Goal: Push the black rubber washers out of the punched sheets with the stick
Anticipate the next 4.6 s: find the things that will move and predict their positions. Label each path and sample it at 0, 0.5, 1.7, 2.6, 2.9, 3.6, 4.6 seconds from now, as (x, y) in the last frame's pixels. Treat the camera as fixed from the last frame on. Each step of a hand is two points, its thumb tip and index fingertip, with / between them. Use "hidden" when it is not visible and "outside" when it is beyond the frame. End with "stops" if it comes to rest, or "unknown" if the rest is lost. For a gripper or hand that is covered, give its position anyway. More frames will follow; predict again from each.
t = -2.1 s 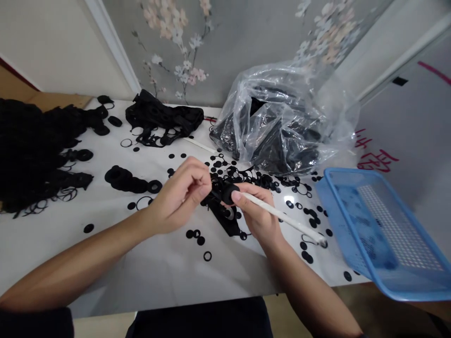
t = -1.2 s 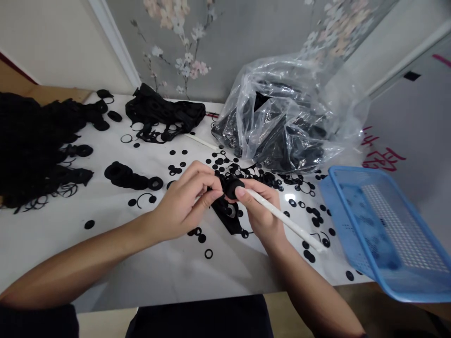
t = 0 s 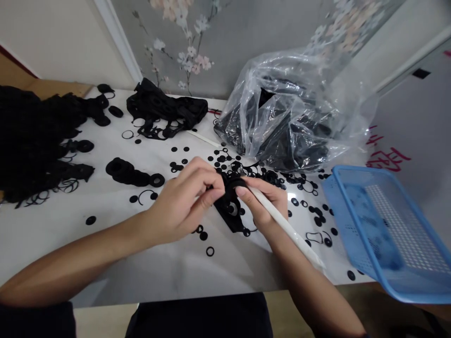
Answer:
white stick: (285, 226) (282, 237) (282, 232) (270, 233) (284, 205) (280, 210) (272, 206)
left hand: (219, 190)/(222, 196) (222, 193)/(225, 194) (209, 186)/(209, 197) (203, 196)/(210, 206) (216, 188)/(218, 186) (220, 191)/(223, 195) (219, 187)/(221, 193)
right hand: (237, 189)/(234, 183) (231, 200)/(227, 191) (231, 198)/(232, 186) (220, 206)/(215, 199) (235, 187)/(228, 190) (233, 189)/(227, 189) (230, 185)/(225, 189)

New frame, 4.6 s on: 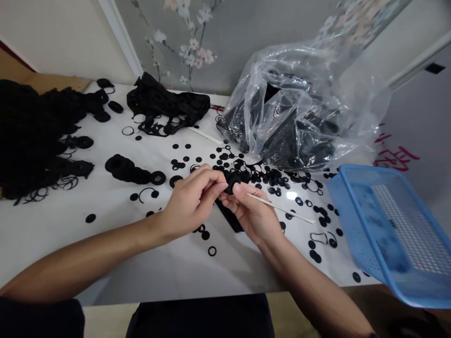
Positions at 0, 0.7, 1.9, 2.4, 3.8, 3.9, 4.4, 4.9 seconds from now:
white stick: (278, 207) (299, 213) hidden hidden hidden hidden hidden (269, 291)
punched black rubber sheet: (229, 214) (230, 211) hidden (372, 207) stops
short stack of black washers: (232, 183) (232, 186) (210, 235) hidden (213, 224) (217, 225) (257, 207) (186, 241)
left hand: (223, 186)/(224, 192) (232, 192)/(237, 174) unknown

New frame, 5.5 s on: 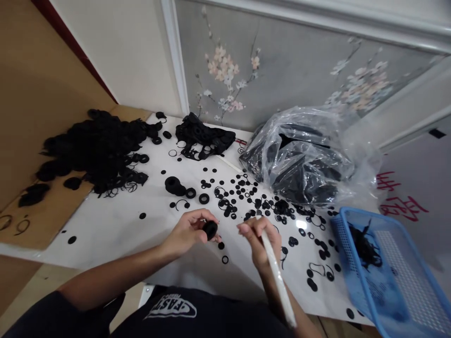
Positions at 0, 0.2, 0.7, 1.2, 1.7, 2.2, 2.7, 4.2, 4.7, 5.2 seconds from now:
white stick: (276, 274) (315, 253) (247, 229) stops
short stack of black washers: (209, 229) (208, 226) (208, 211) (186, 206) (225, 225) (246, 231) (256, 225) (253, 211) (261, 209) (270, 222)
left hand: (207, 239)/(215, 225) (201, 229)/(216, 221) (198, 204)/(218, 205) (192, 219)/(185, 189) (205, 225)/(220, 220) (234, 233)/(239, 239) (241, 227)/(243, 237) (251, 205)/(242, 218) (208, 190)/(219, 207) (255, 226)/(267, 226)
right hand: (244, 227)/(256, 238) (279, 214)/(288, 226) (269, 214)/(269, 196) (197, 202)/(192, 192) (233, 240)/(219, 207) (251, 247)/(240, 210) (257, 243)/(247, 206) (238, 223)/(258, 200) (277, 214)/(250, 194) (285, 227)/(247, 199)

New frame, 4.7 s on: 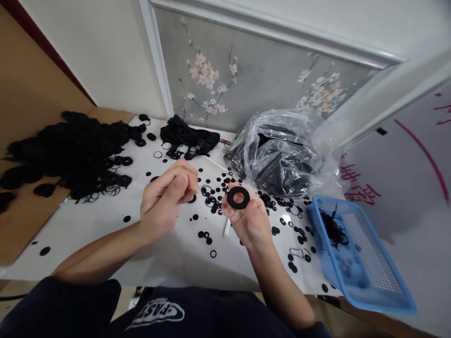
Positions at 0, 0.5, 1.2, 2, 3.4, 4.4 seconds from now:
short stack of black washers: (238, 197) (244, 206) (234, 192) (234, 193) (231, 216) (253, 209)
small stack of black washers: (192, 198) hidden hidden hidden (223, 215) (245, 205)
left hand: (188, 181)/(199, 197) (231, 210)/(239, 207) (224, 187)/(229, 191) unknown
right hand: (250, 199)/(229, 186) (256, 209)/(227, 191) (231, 208)/(236, 177) (230, 205)/(237, 199) (224, 226)/(229, 206) (242, 219)/(256, 204)

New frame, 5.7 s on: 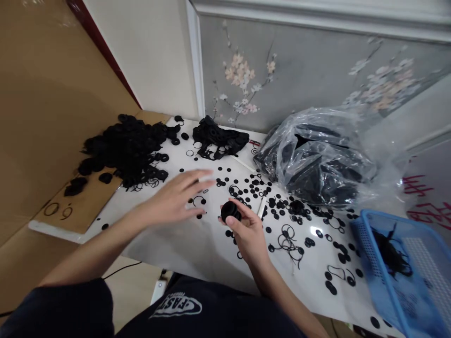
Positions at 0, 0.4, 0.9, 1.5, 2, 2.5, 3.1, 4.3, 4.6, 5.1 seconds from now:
short stack of black washers: (230, 213) (231, 215) (262, 209) (290, 215) (293, 211) (304, 212) (315, 204) hidden hidden hidden
tall stack of black washers: hidden (193, 182) (240, 197) (268, 201) (280, 205) (290, 206) (307, 205) (289, 132) (280, 144) hidden
left hand: (205, 208)/(216, 186) (191, 188)/(199, 180) (239, 211)/(247, 191) (263, 212)/(277, 197) (272, 219)/(286, 201) (279, 220)/(297, 197) (304, 216)/(324, 178) (293, 168)/(268, 163) (260, 151)/(252, 149) (203, 189)/(206, 184)
right hand: (225, 218)/(230, 200) (231, 214)/(229, 206) (246, 209)/(247, 190) (266, 214)/(273, 188) (265, 215)/(286, 182) (266, 213)/(327, 182) (328, 202)/(278, 182) (282, 138)/(283, 129) (274, 147)/(283, 126) (301, 152)/(307, 140)

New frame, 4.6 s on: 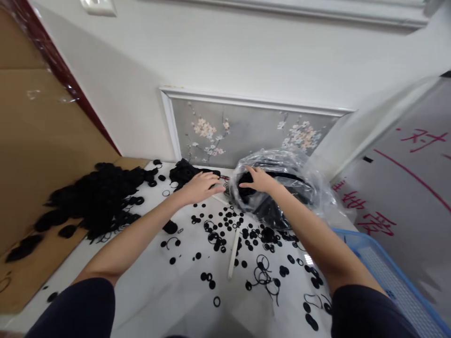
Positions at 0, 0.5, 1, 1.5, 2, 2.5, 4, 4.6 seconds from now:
white stick: (234, 252) (234, 252) (234, 252) (234, 252) (234, 252) (228, 242) (134, 237) (134, 237)
stack of black washers: (170, 226) (174, 225) (234, 230) (259, 173) hidden hidden hidden hidden
loose black rubber scraps: (254, 237) (254, 237) (254, 237) (254, 237) (259, 233) (255, 231) (243, 240) (259, 235)
left hand: (224, 192)/(221, 188) (180, 232)/(183, 226) (241, 241)/(246, 207) (268, 174)/(263, 165) (231, 277)/(236, 264) (226, 253)/(232, 255) (197, 250)/(190, 227) (241, 229)/(248, 224)
right hand: (241, 185)/(246, 167) (251, 190)/(257, 180) (240, 233)/(230, 222) (258, 248)/(274, 226) (261, 230)/(262, 225) (252, 245)/(246, 246) (227, 236)/(221, 235) (229, 265)/(244, 239)

